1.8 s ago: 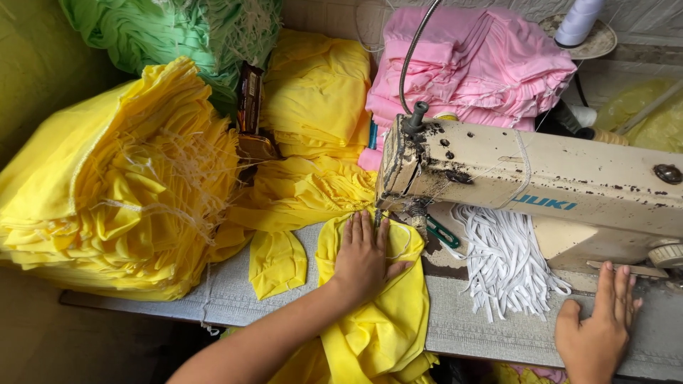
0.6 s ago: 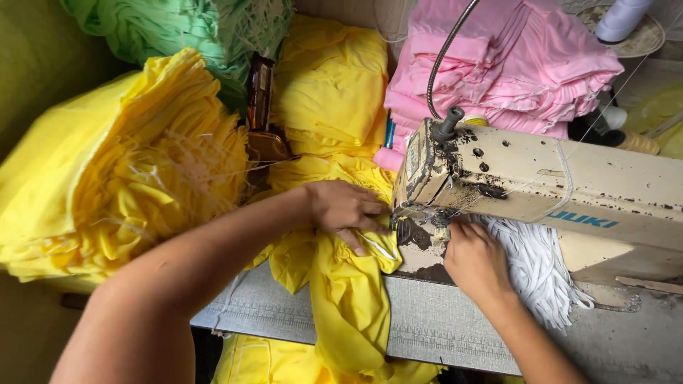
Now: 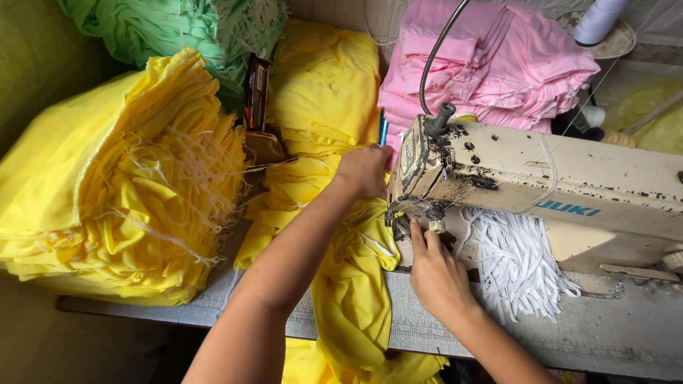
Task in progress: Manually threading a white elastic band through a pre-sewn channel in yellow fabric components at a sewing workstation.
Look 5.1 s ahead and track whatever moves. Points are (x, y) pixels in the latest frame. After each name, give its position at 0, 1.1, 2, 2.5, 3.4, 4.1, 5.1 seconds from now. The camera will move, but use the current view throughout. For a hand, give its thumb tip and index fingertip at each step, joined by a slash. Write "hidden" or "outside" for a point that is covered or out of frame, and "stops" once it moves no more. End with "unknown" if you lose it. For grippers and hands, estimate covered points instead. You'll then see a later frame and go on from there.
yellow fabric garment: (350, 283) (314, 277) (318, 301) (330, 301) (320, 299) (325, 277) (306, 236)
white elastic band: (380, 247) hidden (373, 379) (394, 297) (383, 298) (364, 254) hidden
left hand: (379, 185)/(384, 167) (260, 291)/(275, 275) (370, 283)/(361, 274) outside outside outside/(390, 332) (381, 277)/(381, 231)
right hand: (422, 264)/(415, 222) (369, 305)/(364, 306) outside outside outside (385, 377)/(394, 378) (391, 277)/(384, 258)

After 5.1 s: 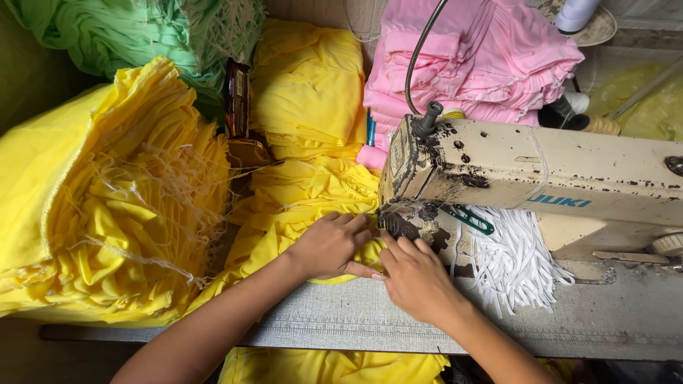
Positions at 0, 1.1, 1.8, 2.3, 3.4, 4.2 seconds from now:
yellow fabric garment: (299, 240) (314, 299) (312, 308) (309, 277) (290, 237) (336, 287)
left hand: (377, 280)/(375, 232) outside/(371, 363) outside (368, 376)/(393, 319) (384, 279)/(373, 225) (372, 260)/(335, 246)
right hand: (388, 277)/(380, 259) (412, 377)/(408, 369) (391, 377)/(387, 369) (387, 372)/(393, 381) (394, 276)/(379, 247) (404, 314)/(403, 312)

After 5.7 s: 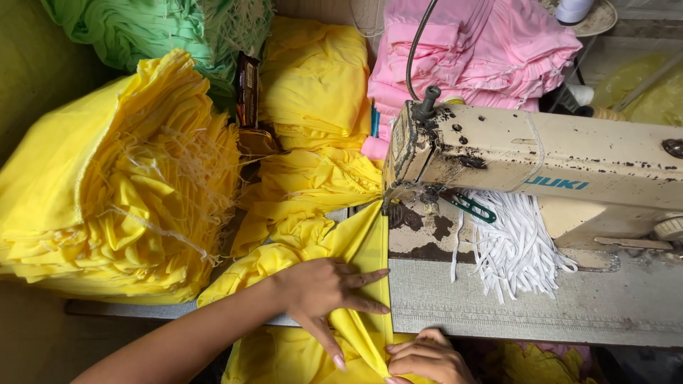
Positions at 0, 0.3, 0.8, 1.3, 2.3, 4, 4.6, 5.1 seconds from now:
yellow fabric garment: (326, 247) (317, 226) (315, 210) (305, 208) (284, 224) stops
yellow fabric garment: hidden hidden hidden (341, 346) (302, 375) outside (381, 315) (378, 292)
left hand: (333, 368)/(387, 314) (347, 329)/(391, 282) (357, 299)/(387, 244) (361, 284)/(382, 230) (284, 366)/(278, 374) outside (369, 246)/(369, 233) (366, 228)/(371, 225)
right hand: (385, 379)/(391, 376) (387, 339)/(389, 335) (383, 302)/(386, 297) (387, 277)/(383, 261) (320, 376)/(320, 376) outside (417, 257)/(410, 245) (419, 243)/(395, 230)

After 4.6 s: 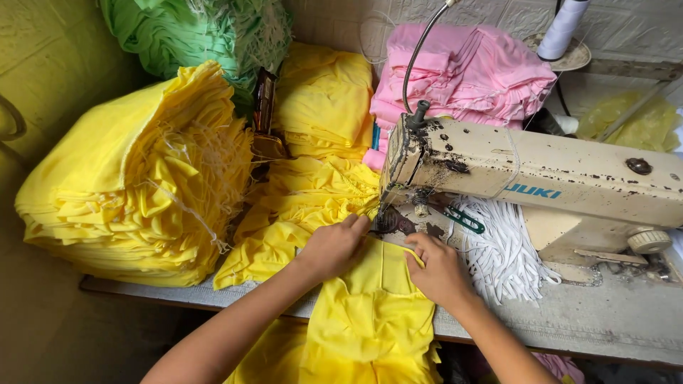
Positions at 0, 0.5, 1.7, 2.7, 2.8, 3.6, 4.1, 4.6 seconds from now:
yellow fabric garment: (371, 304) (369, 286) (374, 275) stops
white elastic band: hidden hidden hidden (349, 333) (361, 292) (401, 288) (435, 330) (384, 277)
left hand: (364, 244)/(365, 233) (362, 229)/(367, 227) (352, 205)/(354, 199) (378, 279)/(373, 298) (381, 294)/(377, 308) (259, 216)/(255, 233) (410, 326)/(406, 329) (285, 234)/(285, 254)
right hand: (408, 257)/(401, 246) (410, 245)/(389, 233) (447, 269)/(438, 261) (500, 275)/(507, 260) (448, 276)/(426, 260) (504, 324)/(493, 343) (450, 348)/(448, 342) unknown

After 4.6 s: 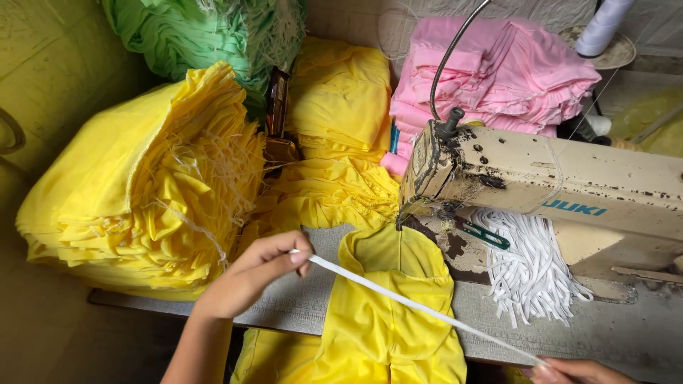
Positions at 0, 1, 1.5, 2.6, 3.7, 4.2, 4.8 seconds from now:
yellow fabric garment: (390, 309) (390, 309) (390, 309) (390, 309) (390, 309) (401, 297) (401, 302)
white elastic band: (411, 304) (444, 340) (463, 313) (410, 312) (398, 321) (395, 316) (392, 306)
left hand: (304, 255)/(303, 276) (430, 280)/(419, 295) (445, 298)/(440, 306) (411, 283)/(417, 279) (394, 265)/(392, 262) (389, 259)/(395, 238) (378, 263)/(391, 264)

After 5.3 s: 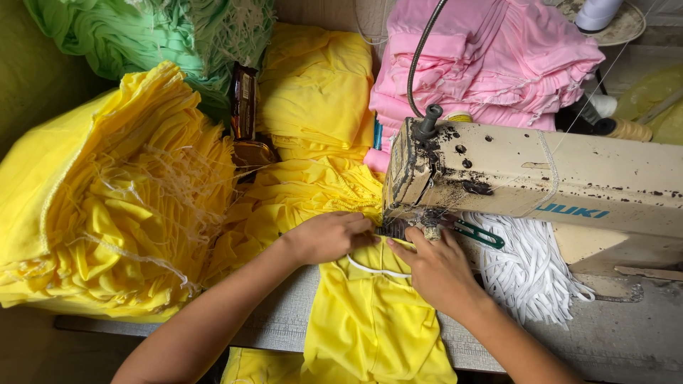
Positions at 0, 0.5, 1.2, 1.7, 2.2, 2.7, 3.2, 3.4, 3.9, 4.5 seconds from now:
yellow fabric garment: (374, 309) (372, 304) (371, 322) (384, 319) (386, 318) (384, 319) (339, 293) (324, 284) (322, 291) (326, 293)
white elastic band: (379, 272) (380, 260) (406, 263) (413, 258) (414, 261) (412, 261) (367, 251) (357, 240) (358, 242) (366, 233)
green thread snips: (477, 235) (477, 235) (477, 235) (477, 235) (477, 235) (477, 235) (477, 235) (477, 235) (462, 229) (423, 228)
left hand: (362, 245)/(371, 241) (366, 232)/(366, 231) (394, 257)/(386, 239) (434, 280)/(395, 225) (433, 285)/(394, 231) (431, 283)/(397, 228) (359, 281)/(396, 241) (341, 259)/(388, 239) (337, 262)/(384, 239) (388, 199)/(378, 180)
right hand: (417, 268)/(391, 244) (415, 263)/(393, 240) (418, 256)/(398, 238) (627, 299)/(638, 264) (610, 314)/(609, 277) (603, 320)/(654, 280) (604, 317)/(648, 281) (608, 315)/(645, 281) (478, 246)/(468, 220) (426, 274)/(416, 230)

